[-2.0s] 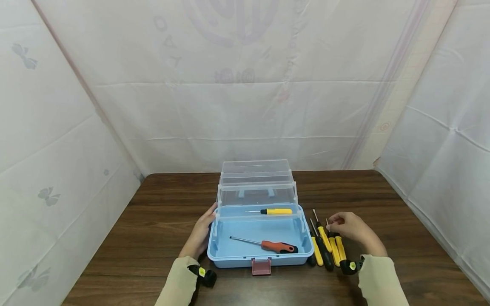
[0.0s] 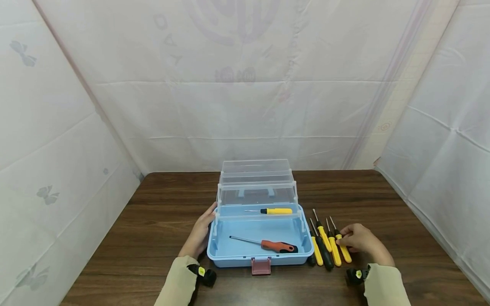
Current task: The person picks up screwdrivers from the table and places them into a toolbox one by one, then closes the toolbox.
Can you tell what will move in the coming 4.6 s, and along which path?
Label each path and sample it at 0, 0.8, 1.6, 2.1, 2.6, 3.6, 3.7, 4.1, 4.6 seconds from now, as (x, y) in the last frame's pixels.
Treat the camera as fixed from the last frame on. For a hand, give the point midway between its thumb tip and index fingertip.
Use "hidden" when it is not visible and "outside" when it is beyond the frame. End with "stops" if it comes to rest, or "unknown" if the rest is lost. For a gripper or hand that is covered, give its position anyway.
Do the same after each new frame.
small yellow screwdriver with black collar: (341, 241) (342, 239) (341, 238) (342, 235) (339, 229) (330, 218) (329, 217) (325, 213) (320, 209)
right hand: (334, 240) (335, 240) (335, 239) (336, 235) (333, 229) (325, 220) (324, 219) (320, 214) (315, 210)

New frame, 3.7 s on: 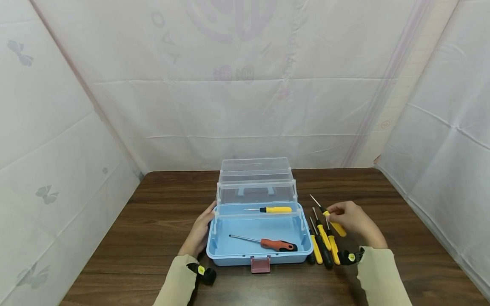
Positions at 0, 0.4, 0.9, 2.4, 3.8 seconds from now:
small yellow screwdriver with black collar: (328, 216) (325, 211) (320, 207) (298, 200) (280, 197)
right hand: (323, 217) (319, 213) (314, 209) (293, 200) (275, 198)

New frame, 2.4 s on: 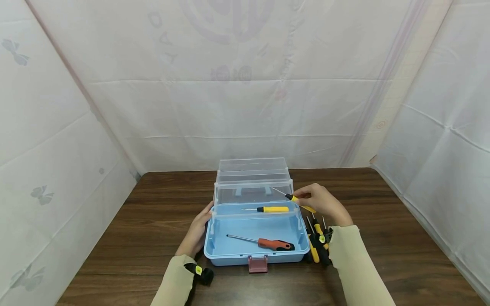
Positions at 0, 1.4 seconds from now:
small yellow screwdriver with black collar: (295, 200) (278, 197)
right hand: (290, 200) (273, 198)

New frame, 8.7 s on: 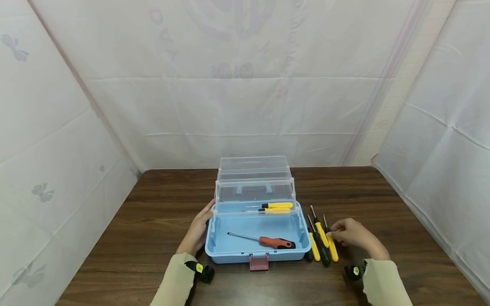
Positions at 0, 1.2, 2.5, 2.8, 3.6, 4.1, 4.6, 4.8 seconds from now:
small yellow screwdriver with black collar: (330, 239) (332, 238) (334, 234) (334, 234) (333, 235) (333, 233) (333, 228) (332, 226)

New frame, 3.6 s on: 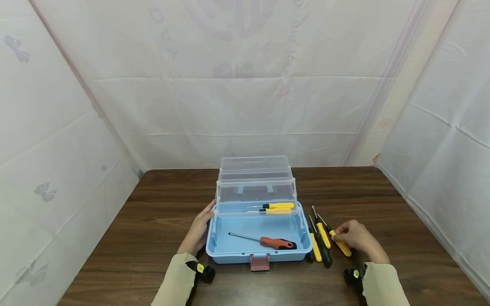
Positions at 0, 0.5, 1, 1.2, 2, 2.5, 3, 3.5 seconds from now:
small yellow screwdriver with black collar: (335, 235) (334, 233) (334, 228) (333, 226) (328, 216) (324, 210) (317, 205) (310, 201)
right hand: (330, 240) (330, 237) (329, 232) (329, 230) (323, 219) (318, 214) (312, 209) (305, 204)

